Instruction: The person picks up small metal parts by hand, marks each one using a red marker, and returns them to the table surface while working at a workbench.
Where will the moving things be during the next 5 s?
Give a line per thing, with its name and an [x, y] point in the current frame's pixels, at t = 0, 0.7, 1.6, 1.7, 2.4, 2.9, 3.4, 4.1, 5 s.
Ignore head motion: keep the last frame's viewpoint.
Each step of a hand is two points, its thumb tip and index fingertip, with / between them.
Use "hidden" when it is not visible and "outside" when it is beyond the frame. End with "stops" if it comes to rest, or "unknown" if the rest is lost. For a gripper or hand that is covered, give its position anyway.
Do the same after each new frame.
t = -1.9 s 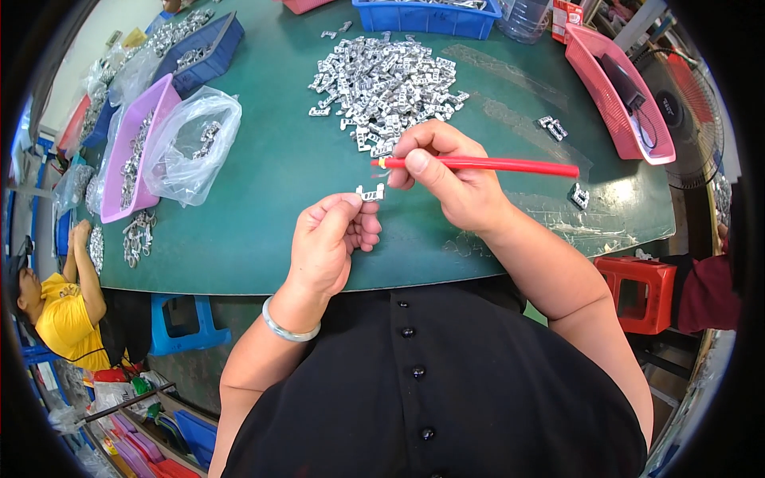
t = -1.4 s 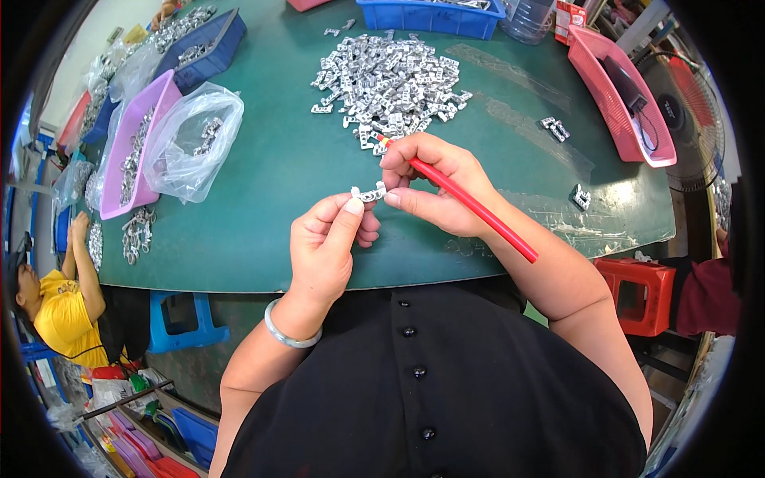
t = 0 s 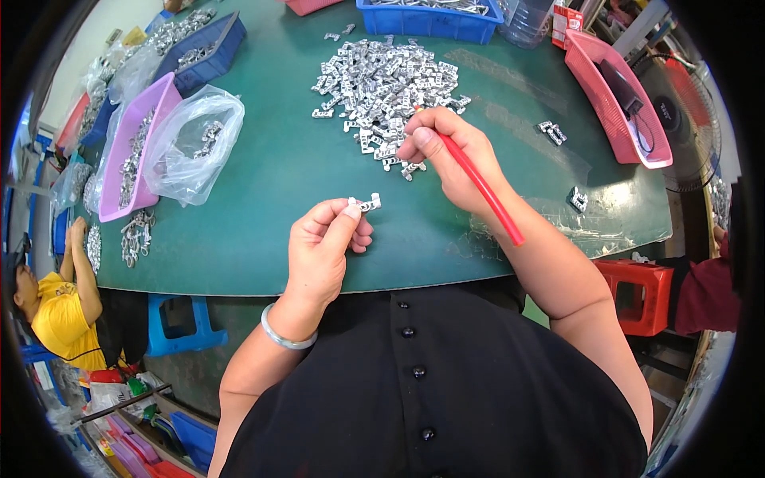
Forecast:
red marker pencil: [475, 176] [419, 154] [461, 206] [463, 210] [463, 212] [461, 212] [463, 211] [436, 221] [445, 248]
small silver metal bracket: [365, 204] [358, 211] [377, 217] [377, 222] [382, 222] [379, 222] [375, 220] [335, 219] [375, 227]
small silver metal bracket: hidden hidden [386, 201] [387, 204] [385, 208] [383, 209] [385, 205] [411, 199] hidden
left hand: [351, 205]/[364, 207] [342, 212]/[355, 213] [361, 220]/[373, 211] [361, 223]/[373, 215] [368, 226]/[378, 219] [362, 225]/[376, 219] [357, 221]/[375, 220] [339, 225]/[349, 238] [356, 227]/[370, 223]
right hand: [414, 137]/[409, 138] [400, 132]/[386, 121] [403, 192]/[403, 165] [404, 194]/[404, 167] [403, 197]/[406, 170] [400, 200]/[404, 172] [403, 196]/[407, 170] [425, 194]/[418, 179] [394, 227]/[400, 205]

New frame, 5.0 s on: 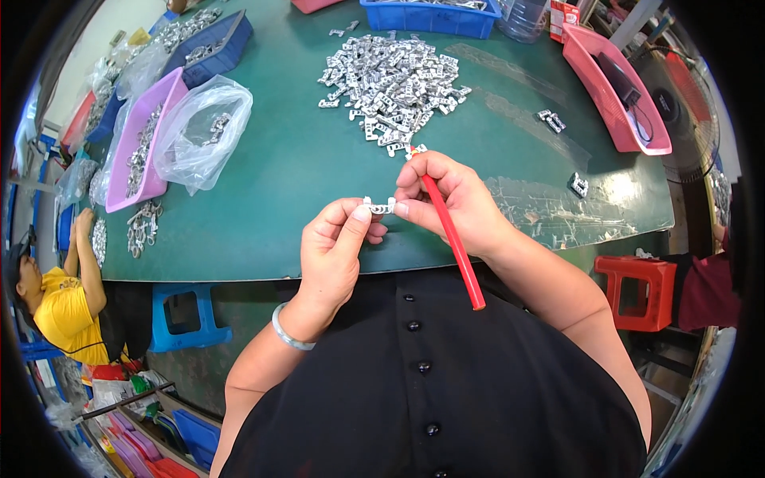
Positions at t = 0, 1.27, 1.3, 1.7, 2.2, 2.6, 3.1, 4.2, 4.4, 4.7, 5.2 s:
red marker pencil: [448, 227] [456, 14] [453, 32] [439, 203] [419, 224] [440, 217] [443, 220] [429, 228] [418, 230] [418, 233] [433, 226]
small silver metal bracket: hidden [408, 180] [408, 180] [409, 186] [380, 202] [374, 198] [380, 203] [379, 196] [376, 196] [367, 200] [366, 198]
left hand: [361, 208]/[374, 206] [363, 207]/[373, 205] [361, 209]/[370, 205] [376, 207]/[380, 202] [373, 203]/[388, 208] [360, 205]/[375, 204] [361, 210]/[378, 205] [364, 212]/[363, 191] [373, 214]/[368, 187] [361, 208]/[372, 190] [356, 206]/[373, 193]
right hand: [398, 207]/[403, 186] [445, 10]/[447, 5] [432, 26]/[438, 21] [426, 187]/[424, 182] [406, 213]/[397, 206] [404, 194]/[409, 175] [400, 199]/[408, 181] [397, 202]/[407, 185] [390, 209]/[400, 191] [391, 211]/[396, 195] [407, 197]/[413, 183]

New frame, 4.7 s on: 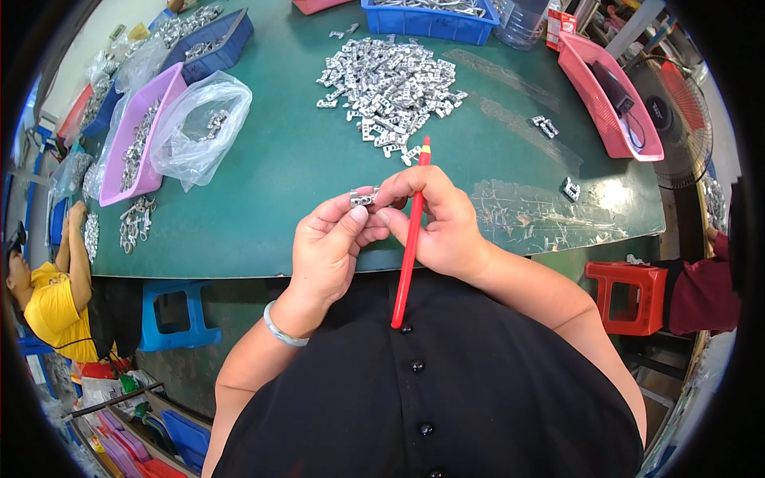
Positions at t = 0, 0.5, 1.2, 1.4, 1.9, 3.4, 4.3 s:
red marker pencil: [414, 232] [429, 225] [419, 231] [420, 232] [487, 198] [475, 222] [478, 223]
left hand: [358, 206]/[369, 189] [352, 203]/[370, 192] [366, 214]/[374, 198] [366, 215]/[373, 200] [364, 215]/[375, 205] unknown
right hand: [387, 210]/[393, 193] [404, 196]/[410, 183] [388, 205]/[398, 188] [389, 203]/[397, 187] [419, 188]/[398, 176] [398, 219]/[399, 208] [403, 216]/[406, 209]

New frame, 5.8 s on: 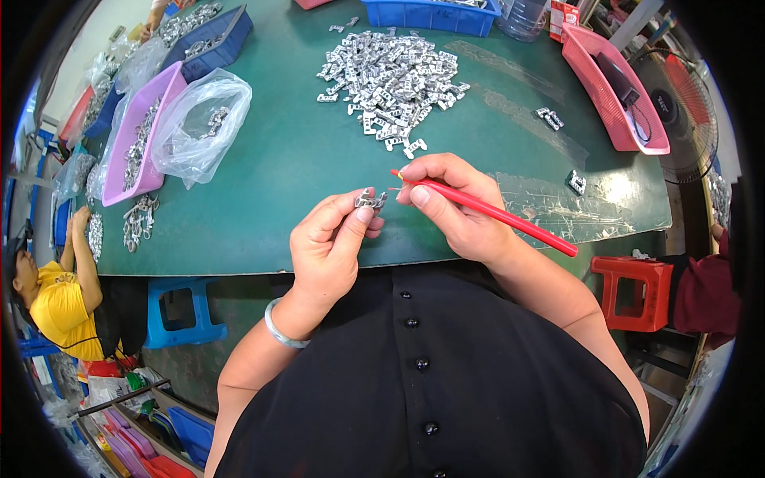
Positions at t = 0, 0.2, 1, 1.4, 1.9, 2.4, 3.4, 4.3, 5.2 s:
red marker pencil: hidden [484, 208] [472, 224] [468, 226] [481, 221] [473, 219] [473, 190] [472, 199] [470, 216]
left hand: [365, 210]/[373, 192] [363, 209]/[371, 191] [368, 214]/[375, 199] [369, 215]/[376, 201] [370, 215]/[375, 201] [363, 207]/[376, 193] [359, 205]/[382, 210] [359, 207]/[376, 209] [362, 211]/[372, 197]

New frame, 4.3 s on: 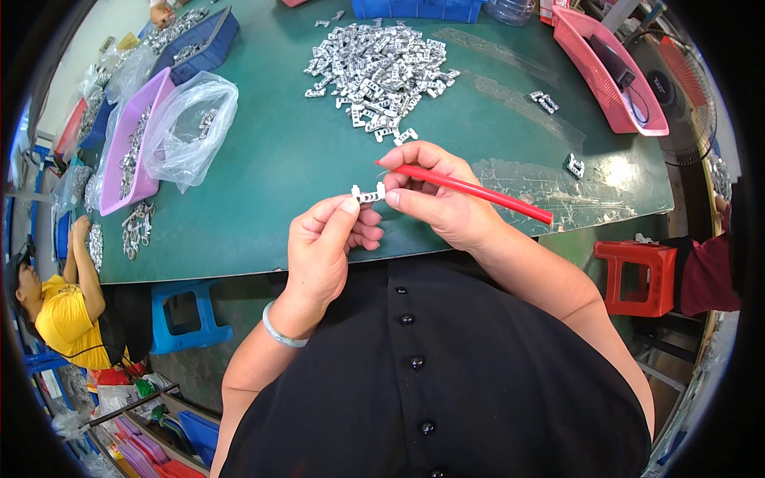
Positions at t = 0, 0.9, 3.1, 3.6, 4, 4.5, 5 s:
red marker pencil: [465, 188] [463, 204] [454, 229] [444, 236] [444, 234] [448, 228] [448, 227]
small silver metal bracket: [368, 195] [370, 195] [359, 206] [370, 211] [370, 205] [380, 208] [382, 209]
left hand: [349, 201]/[368, 202] [353, 205]/[362, 191] [334, 207]/[374, 188] [356, 200]/[373, 188] [354, 198]/[363, 193] [370, 219]/[364, 208] [375, 217]/[369, 210]
right hand: [391, 194]/[387, 165] [394, 196]/[389, 162] [403, 197]/[398, 169] [388, 214]/[388, 178] [388, 213]/[388, 178] [395, 206]/[390, 173] [396, 206]/[389, 173]

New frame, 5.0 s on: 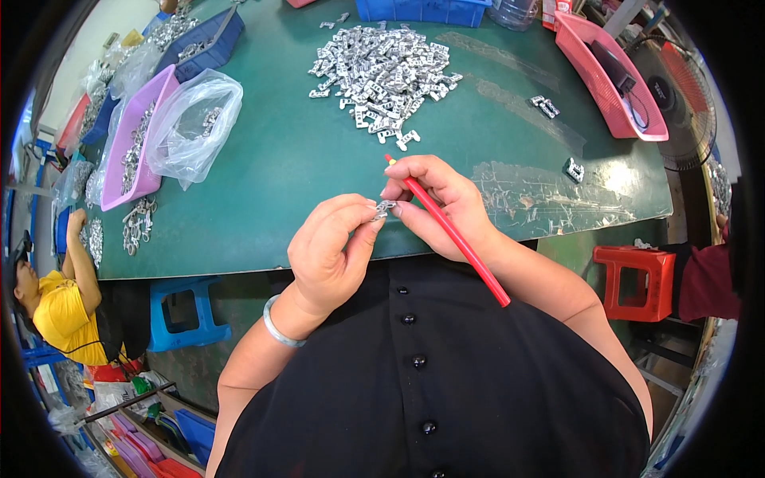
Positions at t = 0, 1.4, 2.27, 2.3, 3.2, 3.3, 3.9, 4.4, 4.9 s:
red marker pencil: [449, 228] [593, 188] [574, 205] [576, 205] [583, 198] [582, 200] [580, 203] [586, 206] [585, 225]
small silver metal bracket: [384, 209] [562, 172] [571, 177] [572, 176] [492, 183] stops
left hand: [377, 217]/[372, 209] [364, 205]/[367, 194] [370, 209]/[372, 198] [374, 209]/[376, 198] [497, 191]/[496, 185] stops
right hand: [398, 207]/[392, 173] [591, 152]/[594, 140] [561, 176]/[566, 158] [559, 176]/[565, 158] [533, 183]/[527, 179] [525, 189]/[525, 189] [517, 189]/[523, 189] [523, 191]/[528, 193] [539, 182]/[535, 172]

